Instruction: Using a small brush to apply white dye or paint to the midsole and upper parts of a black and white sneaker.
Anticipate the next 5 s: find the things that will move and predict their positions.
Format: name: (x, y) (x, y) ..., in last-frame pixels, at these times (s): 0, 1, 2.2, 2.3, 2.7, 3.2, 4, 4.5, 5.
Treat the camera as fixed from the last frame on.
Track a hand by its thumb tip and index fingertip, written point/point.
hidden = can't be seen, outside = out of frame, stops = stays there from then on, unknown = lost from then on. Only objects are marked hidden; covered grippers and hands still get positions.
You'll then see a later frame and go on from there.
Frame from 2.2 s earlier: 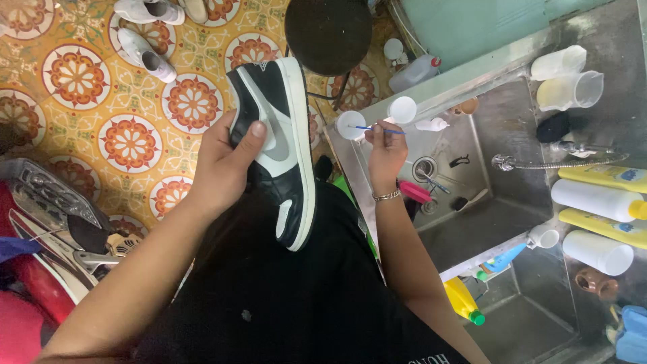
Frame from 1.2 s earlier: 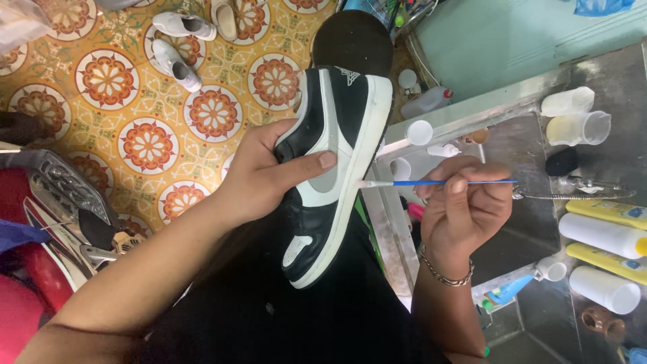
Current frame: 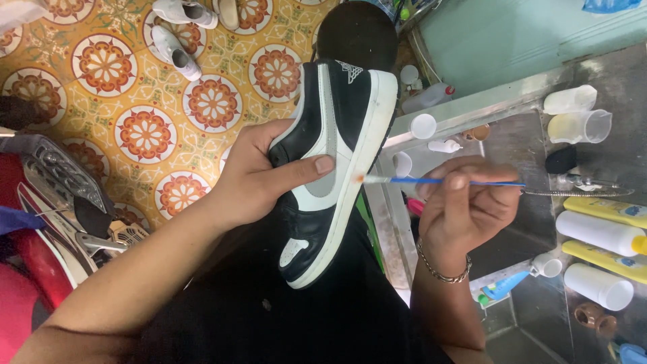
black and white sneaker: (329, 168) (329, 167) (330, 166) (329, 165) (330, 166) (328, 167) (320, 166) (302, 164) (304, 166)
small blue paintbrush: (440, 182) (432, 194) (424, 192) (433, 183) (442, 183) (439, 197) (460, 162) (400, 143) (418, 146)
left hand: (326, 166)/(332, 151) (327, 165)/(332, 150) (329, 164)/(337, 145) (329, 163)/(337, 144) (332, 166)/(334, 157) (331, 169)/(329, 158) (323, 165)/(327, 153) (300, 150)/(305, 139) (302, 152)/(307, 141)
right hand: (458, 174)/(466, 177) (450, 190)/(464, 182) (438, 189)/(452, 186) (447, 179)/(461, 183) (459, 184)/(472, 183) (447, 189)/(466, 191) (480, 158)/(493, 164) (401, 139)/(405, 140) (426, 144)/(425, 144)

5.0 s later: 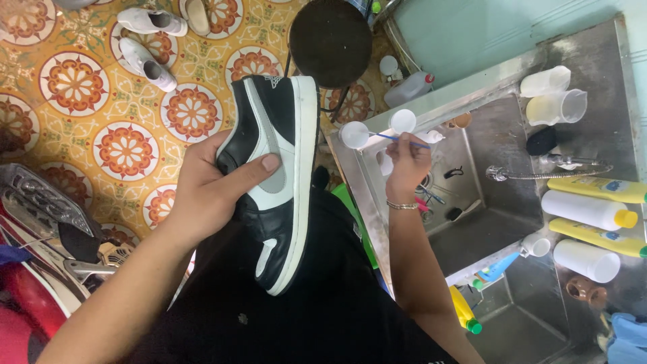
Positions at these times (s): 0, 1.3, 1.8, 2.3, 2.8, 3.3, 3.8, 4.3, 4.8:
black and white sneaker: (276, 176) (300, 187) stops
small blue paintbrush: (396, 140) (448, 135) (440, 166) (439, 162) (450, 150) (446, 176) (454, 154) (466, 134) (461, 154)
left hand: (271, 163)/(276, 150) (297, 195)/(296, 175) (295, 199)/(295, 179) (296, 203)/(297, 180) (298, 203)/(297, 180) (298, 206)/(300, 185) (300, 213)/(300, 192) (302, 213)/(301, 189) (298, 210)/(299, 187)
right hand: (404, 137)/(403, 137) (471, 117)/(482, 130) (455, 141)/(476, 151) (445, 140)/(465, 153) (465, 130)/(491, 140) (463, 146)/(493, 159) (465, 127)/(498, 140) (479, 113)/(508, 123) (480, 130)/(512, 138)

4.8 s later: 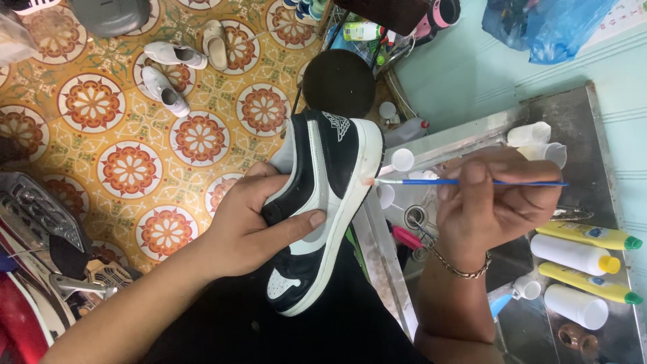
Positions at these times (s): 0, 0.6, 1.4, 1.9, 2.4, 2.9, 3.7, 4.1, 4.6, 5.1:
black and white sneaker: (318, 204) (319, 204) (255, 132) (274, 147) (308, 163) (302, 175) (291, 176) stops
small blue paintbrush: (465, 182) (479, 142) (382, 174) (401, 178) (429, 203) (411, 209) (406, 212) (415, 220) (402, 248) (410, 231)
left hand: (317, 223)/(320, 202) (318, 223)/(318, 205) (257, 159)/(261, 137) (270, 136)/(277, 125) (313, 170)/(313, 153) (307, 182)/(307, 163) (301, 186)/(297, 170) (299, 188)/(295, 173) (301, 192)/(293, 180) (300, 195)/(295, 180)
right hand: (483, 162)/(509, 170) (500, 129)/(518, 140) (383, 172)/(389, 172) (409, 178)/(409, 176) (456, 192)/(456, 201) (430, 192)/(442, 201) (411, 201)/(434, 211) (424, 209)/(451, 217) (412, 240)/(446, 242) (407, 222)/(441, 230)

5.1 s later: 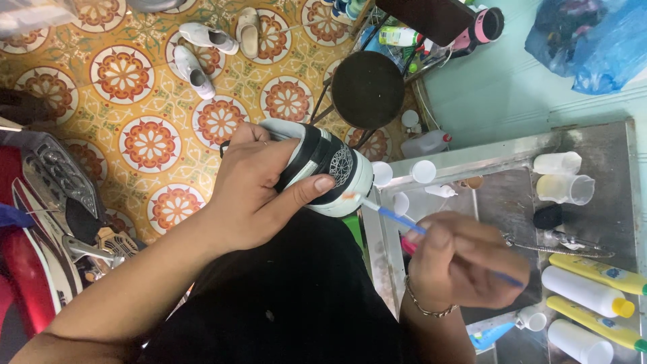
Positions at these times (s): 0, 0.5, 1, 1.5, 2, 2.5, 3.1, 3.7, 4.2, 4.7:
black and white sneaker: (319, 169) (319, 174) (317, 173) (321, 180) (321, 180) (321, 180) (318, 180) (281, 154) (300, 161) (327, 160)
small blue paintbrush: (435, 239) (448, 225) (434, 248) (457, 219) (442, 226) (445, 207) (439, 213) (410, 183) (425, 184) (421, 210)
left hand: (327, 185)/(324, 169) (324, 184)/(327, 166) (323, 183)/(327, 166) (320, 193)/(325, 171) (319, 198)/(325, 170) (320, 204)/(326, 178) (317, 206)/(324, 178) (273, 129)/(285, 148) (303, 145)/(307, 154) (329, 169)/(330, 169)
right hand: (434, 229)/(468, 242) (461, 215)/(485, 225) (441, 241)/(469, 246) (472, 212)/(488, 222) (467, 215)/(481, 223) (462, 198)/(478, 211) (452, 203)/(477, 211) (411, 179)/(416, 182) (433, 182)/(433, 185) (443, 209)/(452, 206)

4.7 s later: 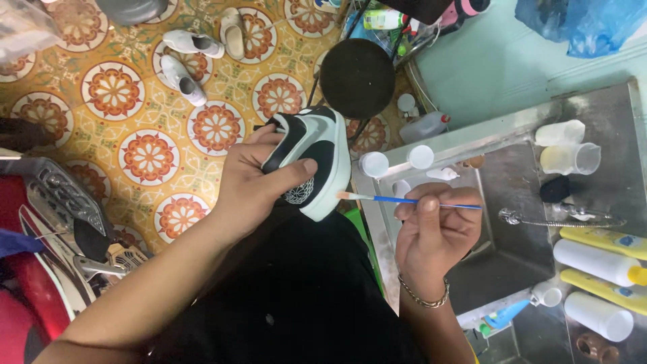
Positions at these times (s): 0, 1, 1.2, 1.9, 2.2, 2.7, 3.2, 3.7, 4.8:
black and white sneaker: (308, 160) (295, 157) (297, 157) (293, 155) (291, 153) (287, 153) (294, 159) (300, 160) (237, 138)
small blue paintbrush: (409, 201) (407, 214) (396, 218) (404, 229) (400, 250) (403, 253) (401, 214) (409, 221) (408, 171)
left hand: (311, 168)/(312, 168) (294, 195)/(291, 192) (296, 198)/(291, 195) (296, 206)/(284, 201) (295, 207)/(281, 202) (292, 210)/(282, 206) (290, 211)/(282, 204) (289, 209)/(283, 203) (202, 123)/(231, 115)
right hand: (432, 198)/(441, 194) (423, 206)/(436, 210) (409, 215)/(427, 219) (411, 226)/(440, 229) (396, 249)/(429, 251) (408, 244)/(436, 247) (411, 212)/(432, 211) (430, 212)/(443, 213) (407, 170)/(415, 171)

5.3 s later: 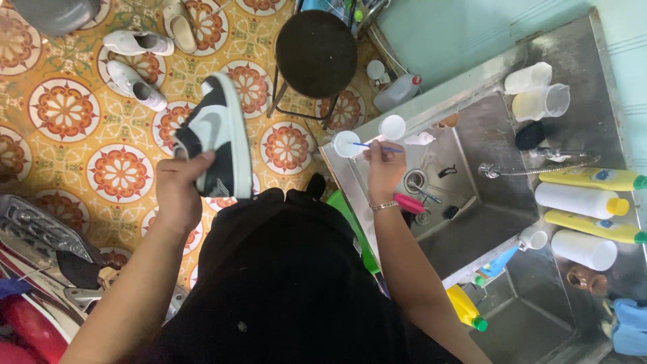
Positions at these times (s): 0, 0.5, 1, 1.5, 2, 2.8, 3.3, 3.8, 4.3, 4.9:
black and white sneaker: (216, 140) (260, 132) (238, 139) (242, 139) (254, 137) (301, 144) (290, 152) (287, 154) (285, 156) (280, 158)
small blue paintbrush: (376, 147) (388, 146) (377, 147) (379, 144) (392, 148) (392, 178) (383, 197) (383, 192) (401, 170) (385, 199)
left hand: (202, 155)/(209, 163) (247, 167)/(222, 191) (224, 173)/(207, 197) (225, 173)/(208, 196) (236, 170)/(220, 193) (275, 199)/(236, 218) (261, 207)/(224, 228) (256, 211)/(218, 230) (254, 216)/(213, 236) (253, 217)/(209, 237)
right hand: (373, 142)/(380, 142) (389, 143)/(398, 143) (375, 142)/(380, 143) (376, 139)/(383, 141) (397, 145)/(399, 147) (411, 161)/(420, 163) (394, 180)/(409, 183) (391, 176)/(411, 177) (413, 158)/(428, 168) (394, 180)/(413, 186)

